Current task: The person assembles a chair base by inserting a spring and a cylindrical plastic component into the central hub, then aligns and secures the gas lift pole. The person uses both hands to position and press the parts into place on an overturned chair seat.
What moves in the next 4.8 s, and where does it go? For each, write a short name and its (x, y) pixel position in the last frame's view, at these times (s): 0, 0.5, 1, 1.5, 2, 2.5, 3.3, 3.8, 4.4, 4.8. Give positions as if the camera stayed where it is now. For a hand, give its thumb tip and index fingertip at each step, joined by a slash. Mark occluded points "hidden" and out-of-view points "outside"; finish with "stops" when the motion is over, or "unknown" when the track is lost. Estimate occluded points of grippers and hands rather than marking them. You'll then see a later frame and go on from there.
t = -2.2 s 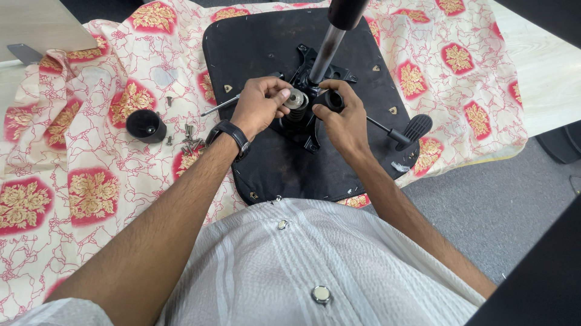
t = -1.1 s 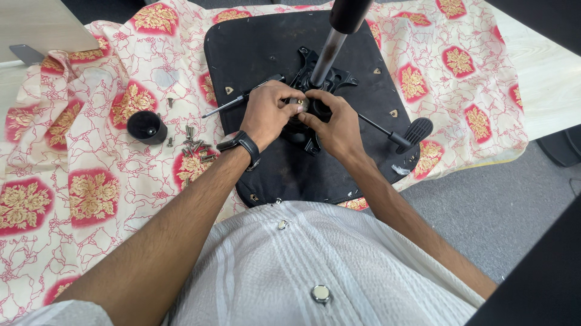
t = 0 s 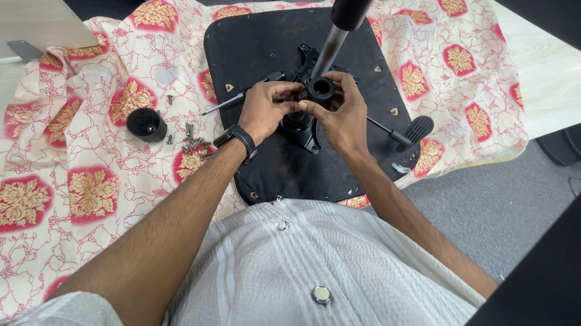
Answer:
black plastic tension knob: (146, 125) (146, 125) (146, 125) (146, 125) (146, 125) (146, 125) (146, 125) (146, 125) (142, 122) (227, 56)
black plastic spacer ring: (320, 90) (304, 96) (298, 98) stops
left hand: (299, 104)/(302, 87) (285, 107)/(288, 86) (294, 106)/(292, 99) (291, 106)/(290, 102) (303, 112)/(300, 98) (302, 113)/(300, 103) (264, 122)/(262, 93) (235, 111)/(231, 99) (157, 139)/(155, 132) (218, 65)/(219, 64)
right hand: (297, 106)/(320, 82) (288, 114)/(301, 82) (287, 116)/(295, 87) (285, 117)/(293, 91) (291, 117)/(297, 91) (298, 100)/(296, 93) (297, 97)/(297, 94) (298, 97)/(298, 88) (315, 78)/(314, 83) (298, 83)/(310, 58)

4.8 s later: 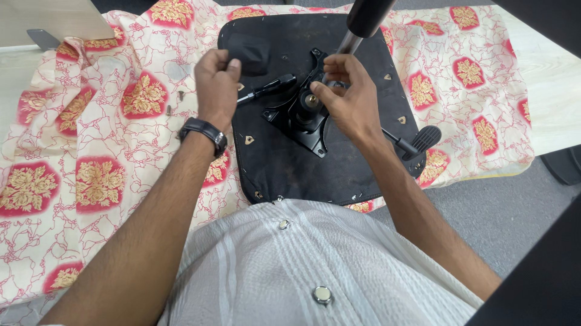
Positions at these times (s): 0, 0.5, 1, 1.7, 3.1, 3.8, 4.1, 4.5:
black plastic tension knob: (247, 55) (331, 87) (315, 94) (311, 96) stops
left hand: (236, 63)/(236, 62) (290, 92)/(296, 92) (288, 122)/(286, 99) (292, 125)/(290, 103) (319, 122)/(310, 91) (307, 133)/(288, 86) (267, 121)/(264, 114) (277, 125)/(271, 111)
right hand: (314, 86)/(327, 63) (309, 106)/(335, 61) (299, 116)/(316, 76) (296, 119)/(310, 84) (303, 118)/(316, 87) (312, 113)/(320, 78) stops

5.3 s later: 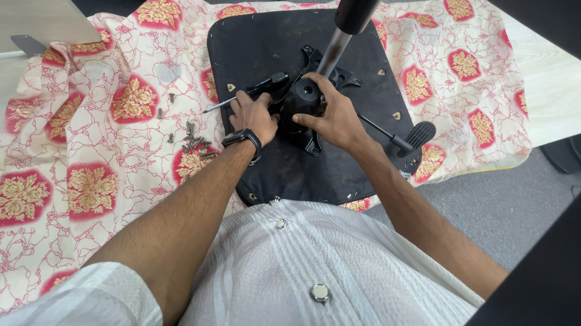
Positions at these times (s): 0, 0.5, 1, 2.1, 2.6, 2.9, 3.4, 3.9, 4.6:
black plastic tension knob: (303, 98) (308, 99) (315, 97) (358, 102) (345, 137) (345, 156) stops
black-handled screwdriver: (247, 92) (246, 87) (238, 75) stops
left hand: (276, 119)/(269, 105) (272, 116)/(268, 108) (275, 113)/(270, 111) (295, 102)/(275, 104) (295, 101)/(272, 103) (294, 102)/(273, 103) (291, 103)/(271, 103) stops
right hand: (294, 123)/(306, 81) (294, 125)/(303, 79) (300, 124)/(311, 78) (335, 109)/(359, 91) (333, 141)/(351, 112) (330, 113)/(341, 108) (318, 97)/(324, 120) (311, 103)/(306, 126) (307, 108)/(301, 124)

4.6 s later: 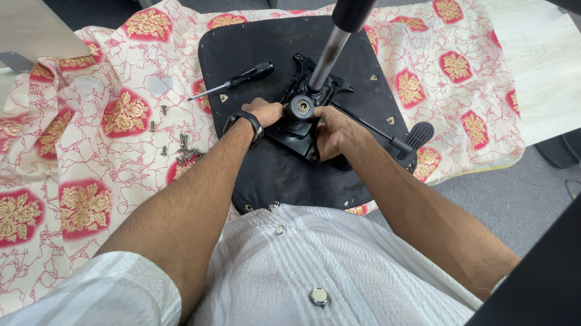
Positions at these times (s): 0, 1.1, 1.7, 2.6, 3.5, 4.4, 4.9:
black plastic tension knob: (340, 161) (340, 161) (340, 161) (340, 161) (348, 148) (335, 99) (306, 107)
left hand: (283, 110)/(265, 111) (292, 99)/(287, 104) (297, 94)/(284, 100) (292, 110)/(289, 116) (282, 71)/(283, 111) (284, 81)/(276, 97) (281, 77)/(273, 96)
right hand: (302, 113)/(296, 129) (307, 111)/(301, 130) (306, 110)/(300, 130) (307, 103)/(314, 121) (343, 137)/(357, 110) (330, 125)/(349, 83) (301, 129)/(313, 84)

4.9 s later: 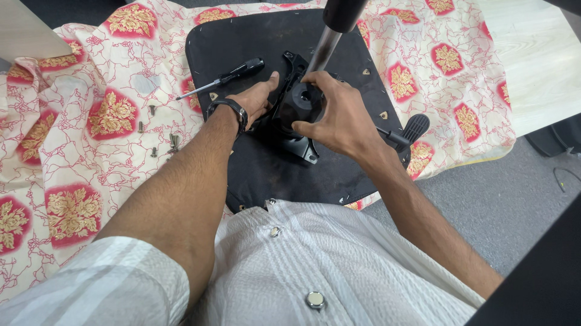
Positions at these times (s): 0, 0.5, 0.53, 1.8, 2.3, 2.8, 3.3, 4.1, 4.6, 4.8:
right hand: (296, 127)/(307, 81) (294, 131)/(303, 85) (294, 132)/(301, 85) (305, 141)/(315, 101) (304, 142)/(322, 104) (308, 136)/(319, 90) (322, 128)/(313, 89) (322, 124)/(309, 82) (285, 133)/(304, 85) (285, 132)/(293, 87)

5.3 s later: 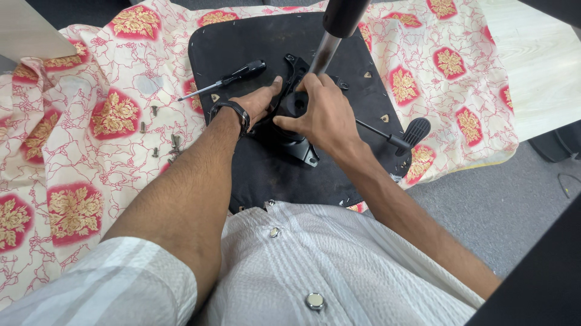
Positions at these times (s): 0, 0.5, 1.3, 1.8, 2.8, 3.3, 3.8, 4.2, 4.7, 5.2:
right hand: (283, 128)/(305, 91) (281, 128)/(307, 94) (291, 137)/(282, 90) (292, 135)/(281, 88) (287, 137)/(287, 89) (278, 138)/(295, 86) (288, 141)/(299, 91) (290, 139)/(282, 95) (295, 142)/(282, 95) (296, 140)/(283, 84)

